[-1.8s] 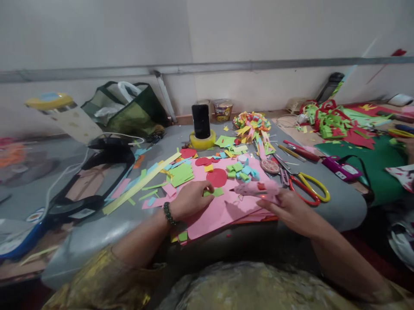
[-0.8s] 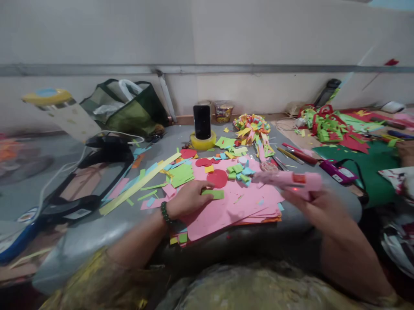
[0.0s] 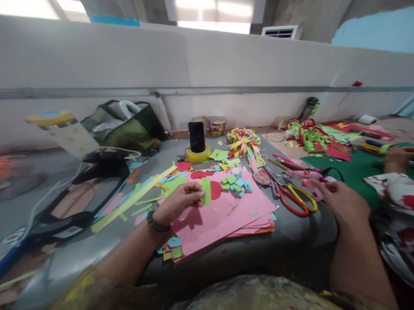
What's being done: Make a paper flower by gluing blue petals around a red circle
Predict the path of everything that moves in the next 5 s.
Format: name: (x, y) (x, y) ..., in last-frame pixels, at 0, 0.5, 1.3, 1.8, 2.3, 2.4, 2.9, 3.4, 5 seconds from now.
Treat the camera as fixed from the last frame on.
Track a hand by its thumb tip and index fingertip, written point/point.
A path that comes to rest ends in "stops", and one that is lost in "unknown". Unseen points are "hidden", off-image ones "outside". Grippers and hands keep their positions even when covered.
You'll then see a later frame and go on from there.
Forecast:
small green paper piece: (206, 191) (213, 199) (217, 200) (217, 202) (219, 206) (220, 206) (210, 203) (236, 203) hidden
left hand: (209, 196)/(199, 195) (216, 203)/(208, 203) (218, 203)/(215, 209) (216, 205)/(217, 211) (214, 207)/(216, 212) (216, 206)/(216, 207) (209, 202)/(205, 201) (170, 172)/(166, 172) (227, 167)/(226, 172)

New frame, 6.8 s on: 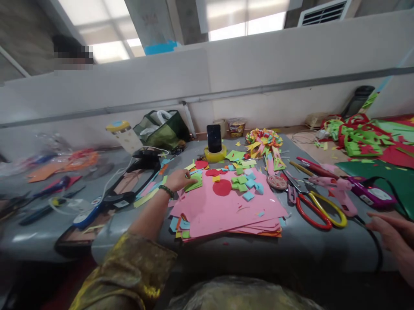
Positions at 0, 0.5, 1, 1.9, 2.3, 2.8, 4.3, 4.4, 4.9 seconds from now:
pink hot glue gun: (336, 189) (336, 189) (341, 185) (244, 203) (245, 202) (324, 184) (341, 189) stops
small green paper piece: (195, 178) (192, 175) (216, 204) (217, 204) (217, 205) (213, 199) (227, 197) (226, 198) (228, 201)
left hand: (196, 180)/(189, 180) (195, 175)/(191, 178) (214, 205)/(215, 209) (215, 205)/(219, 213) (216, 205)/(218, 212) (213, 199)/(216, 199) (227, 199)/(226, 208) (227, 200)/(226, 208) (226, 203)/(225, 212)
right hand: (371, 218)/(368, 215) (353, 205)/(361, 213) (326, 187)/(341, 199) (239, 209)/(242, 212) (239, 210)/(237, 209) (297, 184)/(299, 181) (226, 196)/(234, 201) (226, 197)/(235, 202) (224, 201)/(234, 200)

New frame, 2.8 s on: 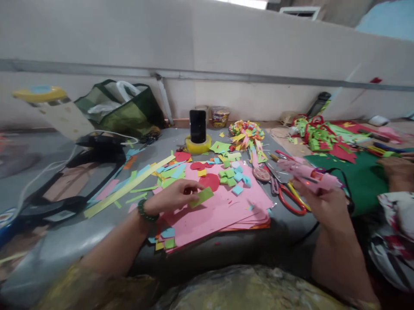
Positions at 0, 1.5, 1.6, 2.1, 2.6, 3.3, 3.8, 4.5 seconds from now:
small green paper piece: (201, 197) (219, 194) (218, 195) (219, 199) (219, 203) (230, 200) (228, 166) hidden
left hand: (202, 198)/(204, 196) (220, 197)/(217, 206) (220, 199)/(217, 206) (218, 201)/(217, 211) (217, 205)/(217, 214) (217, 199)/(214, 198) (176, 159)/(175, 164) (201, 184)/(205, 168)
right hand: (290, 179)/(288, 175) (220, 194)/(226, 198) (220, 195)/(226, 199) (217, 199)/(225, 196) (217, 201)/(222, 191) (231, 197)/(230, 185) (229, 170)/(229, 166) (224, 173)/(226, 176)

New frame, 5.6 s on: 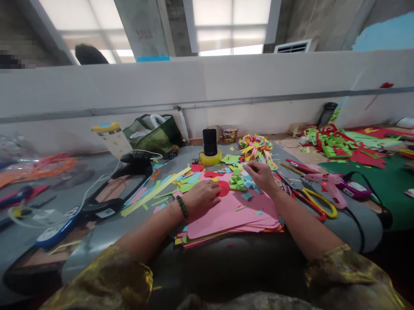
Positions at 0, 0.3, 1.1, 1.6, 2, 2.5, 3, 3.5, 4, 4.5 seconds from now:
large red paper circle: (223, 188) (223, 188) (225, 190) (224, 184) (221, 177) (156, 141) (129, 141) (221, 202) stops
left hand: (219, 197)/(217, 198) (221, 196)/(217, 198) (219, 192)/(222, 196) (207, 163)/(208, 160) (217, 176)/(217, 179) (161, 148)/(159, 145) (130, 140)/(128, 143) (219, 211)/(221, 212) (230, 231)/(226, 213) (232, 231)/(226, 218)
right hand: (242, 166)/(245, 173) (249, 162)/(251, 170) (245, 169)/(241, 169) (226, 187)/(226, 190) (225, 186)/(224, 189) (228, 178)/(228, 184) (233, 172)/(235, 166) (312, 188)/(305, 184) unknown

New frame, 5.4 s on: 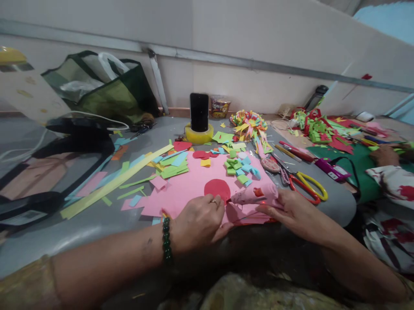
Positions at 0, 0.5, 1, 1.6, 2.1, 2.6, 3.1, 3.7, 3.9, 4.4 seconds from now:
pink hot glue gun: (256, 195) (252, 184) (290, 178) (354, 167) (316, 182) (297, 164) (313, 172) (317, 179) (316, 180) (306, 174)

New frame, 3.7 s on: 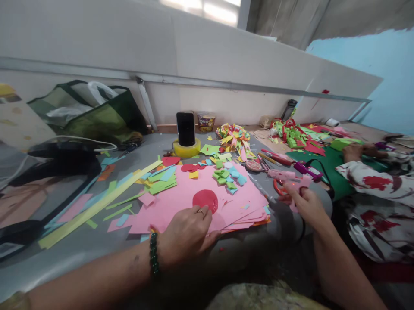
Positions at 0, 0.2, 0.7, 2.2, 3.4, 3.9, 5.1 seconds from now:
pink hot glue gun: (292, 182) (293, 182) (284, 178) (273, 176) stops
blue paper petal: hidden hidden hidden hidden (247, 181) (270, 138) (221, 198)
right hand: (280, 184)/(283, 193) (280, 182)/(281, 186) (276, 182)/(285, 189) (243, 167)/(240, 163) (259, 175)/(252, 171) (267, 143)/(270, 137) (218, 195)/(221, 195)

